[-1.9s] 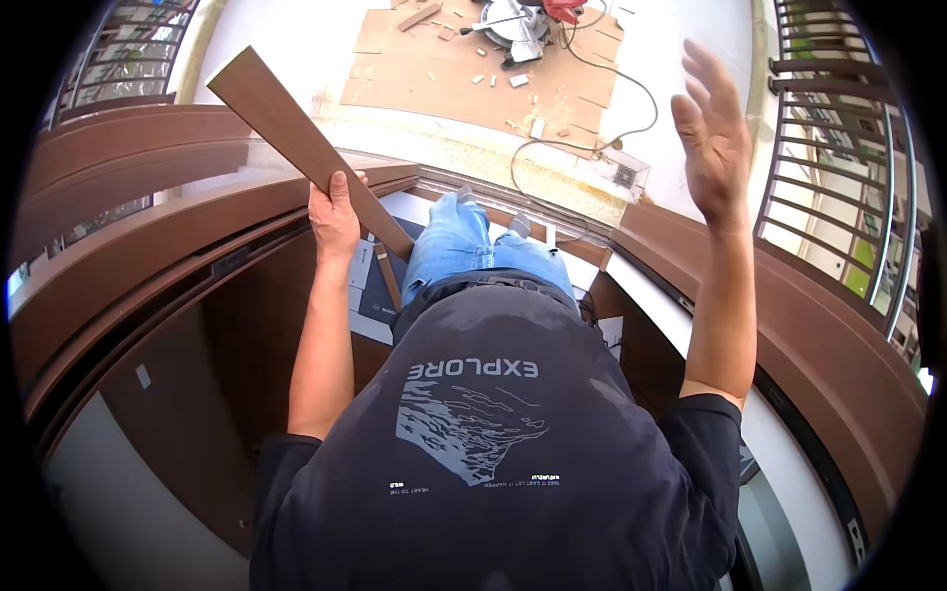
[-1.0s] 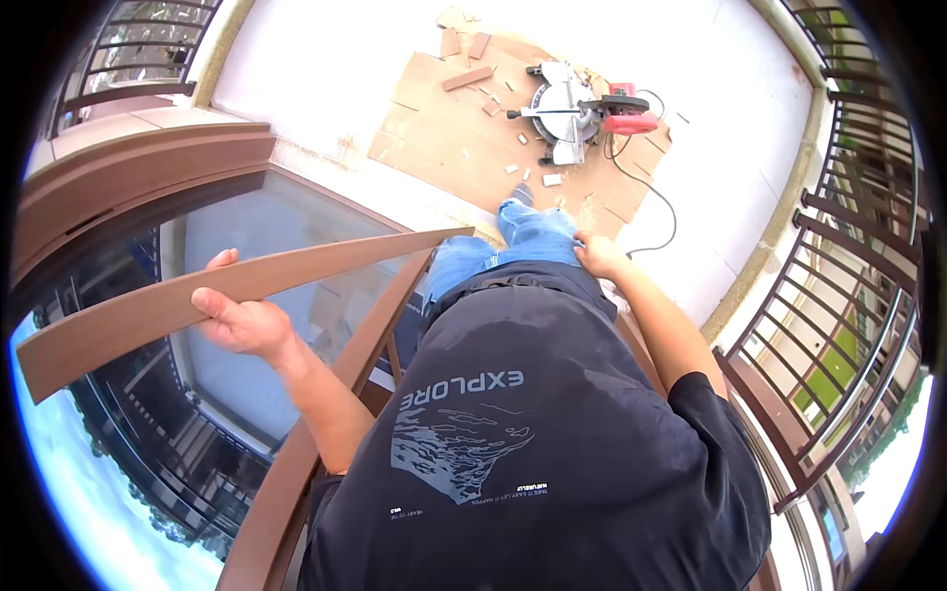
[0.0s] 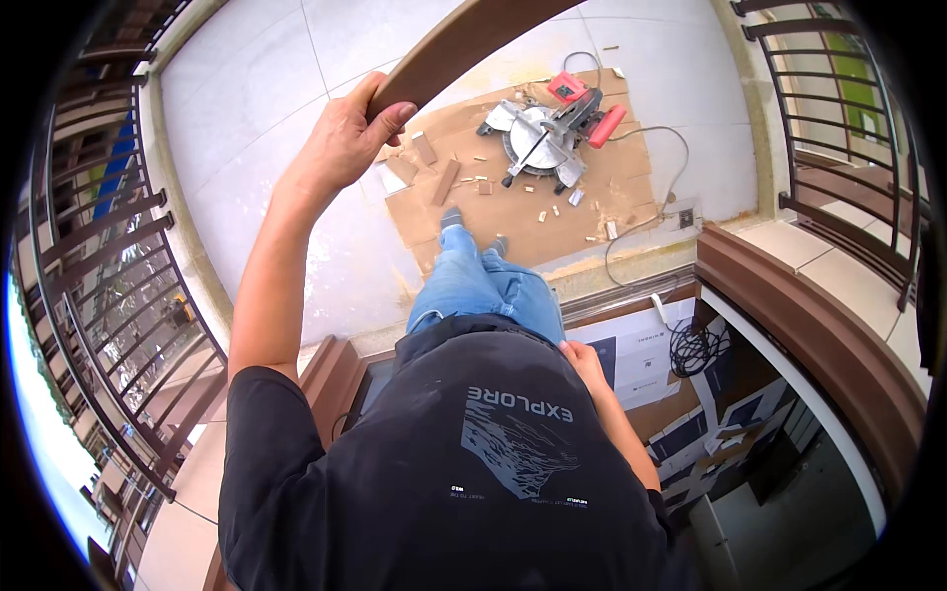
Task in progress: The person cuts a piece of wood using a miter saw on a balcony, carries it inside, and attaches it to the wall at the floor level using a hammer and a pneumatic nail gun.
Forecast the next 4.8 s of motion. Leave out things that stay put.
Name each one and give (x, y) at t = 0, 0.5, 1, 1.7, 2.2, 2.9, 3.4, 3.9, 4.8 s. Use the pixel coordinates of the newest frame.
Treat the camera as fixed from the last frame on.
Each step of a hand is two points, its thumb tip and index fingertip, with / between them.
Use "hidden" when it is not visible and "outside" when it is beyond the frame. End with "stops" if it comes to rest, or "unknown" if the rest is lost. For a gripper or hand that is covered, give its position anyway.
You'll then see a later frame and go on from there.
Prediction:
long brown wooden baseboard strip: (414, 77) (457, 169) (424, 103) (461, 82) (474, 89) (482, 90) stops
miter saw with red handle: (559, 130) (559, 130) (559, 130) (581, 117) (586, 124) (581, 154) (578, 164) stops
left hand: (418, 105)/(403, 102) (471, 178)/(453, 167) (478, 130)/(472, 123) (494, 102)/(491, 95) (529, 127)/(535, 124) stops
right hand: (562, 340)/(560, 352) (530, 340)/(531, 357) (503, 292)/(499, 298) (630, 110)/(647, 114) (623, 109)/(617, 112) (594, 140)/(604, 140) (592, 149)/(600, 146) stops

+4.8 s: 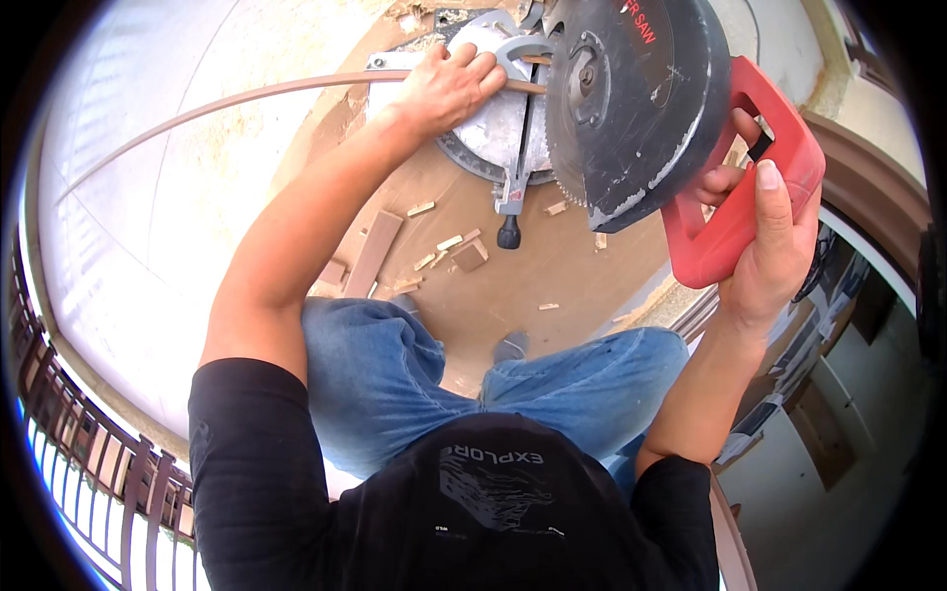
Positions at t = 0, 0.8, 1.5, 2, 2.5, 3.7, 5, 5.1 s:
long brown wooden baseboard strip: (299, 84) (310, 84) (308, 83) (294, 85) (298, 85) (285, 87) (266, 218) (219, 297)
miter saw with red handle: (624, 106) (623, 110) (628, 115) (633, 111) (633, 111) (600, 117) (522, 32) (492, 19)
left hand: (478, 85)/(486, 76) (473, 87)/(490, 76) (474, 85)/(489, 74) (478, 86)/(489, 75) (476, 86)/(489, 74) (482, 84)/(486, 76) (264, 233)/(245, 210) (216, 313)/(194, 286)
right hand: (772, 158)/(768, 120) (776, 156)/(768, 124) (773, 165)/(762, 132) (768, 169)/(760, 136) (769, 163)/(760, 130) (681, 239)/(712, 197) unknown

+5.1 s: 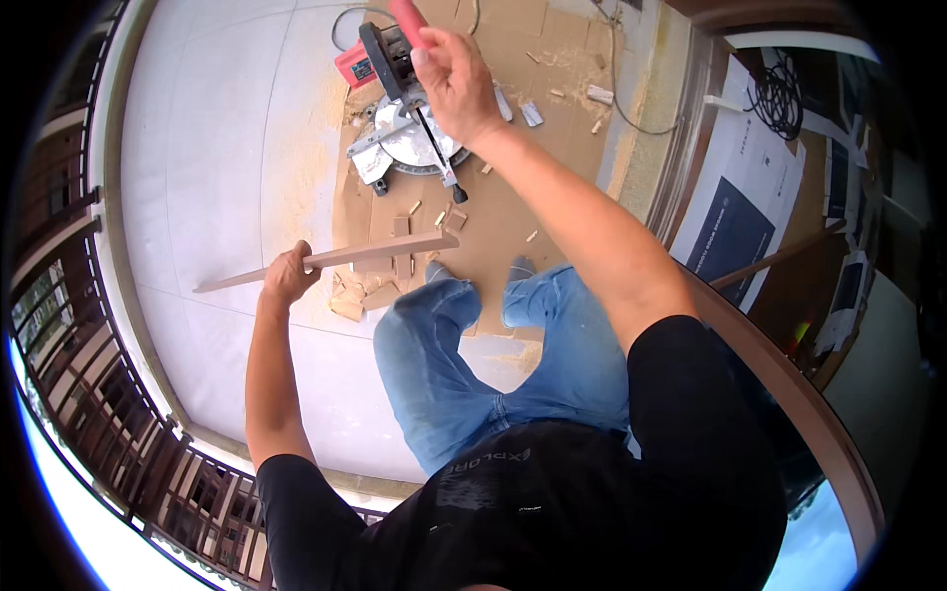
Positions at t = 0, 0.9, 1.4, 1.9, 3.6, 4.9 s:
long brown wooden baseboard strip: (318, 260) (486, 443) (632, 226) (765, 94) (852, 399) (783, 449)
left hand: (318, 268)/(306, 258) (363, 442)/(345, 421) (439, 264)/(415, 217) (770, 77)/(739, 49) (859, 389)/(861, 381) (811, 426)/(809, 425)
right hand: (414, 57)/(426, 41) (737, 355)/(730, 374) (808, 224)/(790, 260) (793, 301)/(787, 308) (847, 419)/(843, 415) (778, 467)/(774, 464)

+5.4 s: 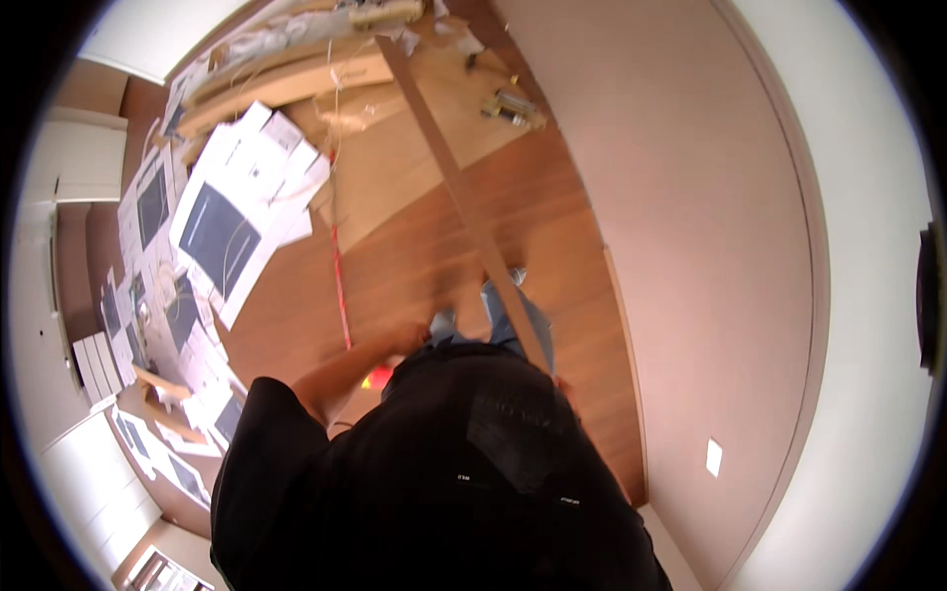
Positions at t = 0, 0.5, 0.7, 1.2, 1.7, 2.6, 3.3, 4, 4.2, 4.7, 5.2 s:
long brown wooden baseboard strip: (496, 269) (517, 180) (533, 148) (542, 117) (546, 124) (543, 127) (556, 150) (561, 166) stops
left hand: (421, 342)/(428, 341) (453, 212)/(455, 223) (486, 162)/(485, 171) (534, 82)/(525, 89) (538, 96)/(524, 93) (531, 96)/(522, 92) (535, 119)/(537, 116) stops
right hand: (545, 377)/(540, 386) (578, 309)/(569, 323) (567, 230)/(575, 248) (565, 166)/(572, 170) (568, 177)/(573, 179) (563, 179)/(566, 183) (570, 185)/(575, 187) (584, 224)/(583, 235) stops

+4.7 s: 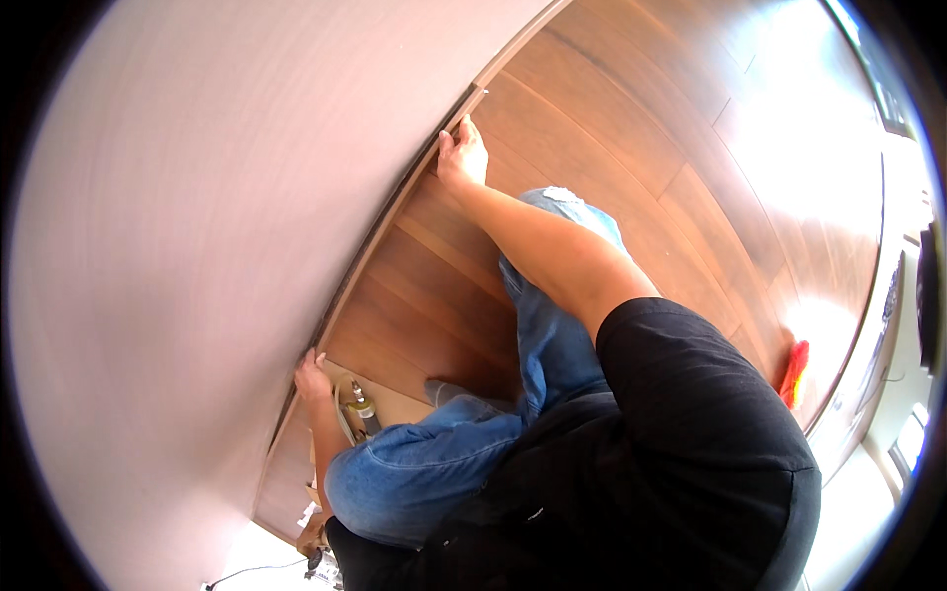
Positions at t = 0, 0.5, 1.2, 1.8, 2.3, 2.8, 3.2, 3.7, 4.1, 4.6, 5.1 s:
long brown wooden baseboard strip: (361, 259) (361, 258) (369, 282) (360, 265) (356, 266) (361, 261) (375, 268) (371, 275) (369, 274) (370, 274) (369, 282)
right hand: (444, 132)/(467, 115) (441, 135)/(462, 117) (500, 91)/(504, 100) (455, 113)/(481, 98) (446, 116)/(475, 100) (450, 118)/(476, 104) (521, 105)/(524, 92) (517, 120)/(503, 102) (513, 117)/(509, 110) (511, 111)/(498, 101) (516, 109)/(508, 108)

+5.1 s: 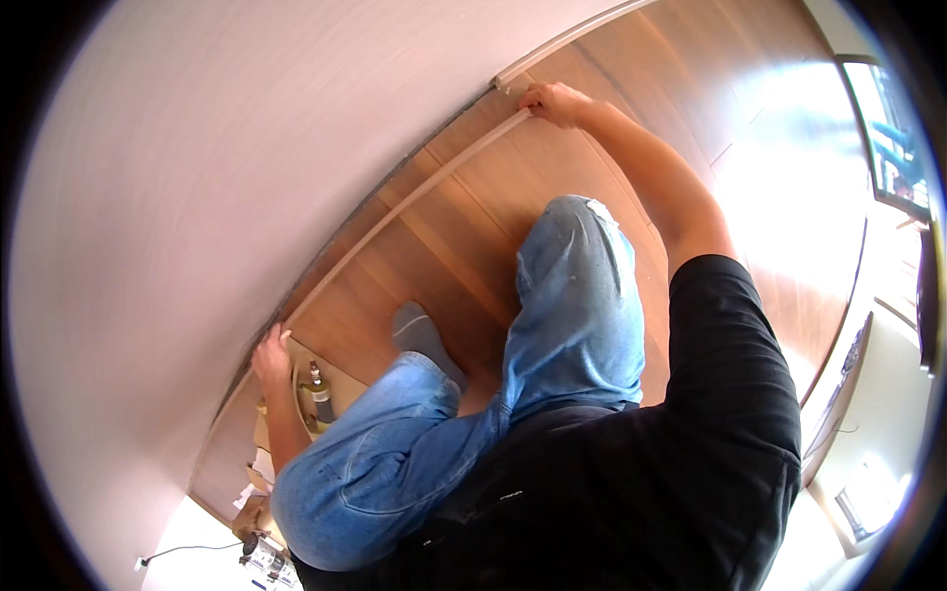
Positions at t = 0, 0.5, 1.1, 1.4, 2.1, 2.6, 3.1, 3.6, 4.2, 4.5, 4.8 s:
long brown wooden baseboard strip: (348, 257) (339, 242) (340, 242) (339, 243) (336, 235) (336, 235) (336, 233) (336, 229) (335, 229) (295, 261) (315, 271)
left hand: (286, 331)/(277, 322) (281, 321)/(271, 313) (284, 326)/(275, 319) (281, 325)/(272, 318) (277, 325)/(267, 319) (275, 327)/(268, 317) (277, 324)/(268, 318) (275, 323)/(263, 317) (274, 326)/(263, 320) (259, 366)/(259, 360) (277, 345)/(274, 337)
right hand: (532, 112)/(523, 109) (553, 97)/(565, 101) (464, 125)/(491, 110) (458, 120)/(487, 104) (449, 115)/(478, 100) (451, 114)/(479, 98) (450, 112)/(480, 99) (451, 109)/(475, 99) (451, 113)/(474, 104) (430, 114)/(440, 105) (462, 108)/(468, 96)

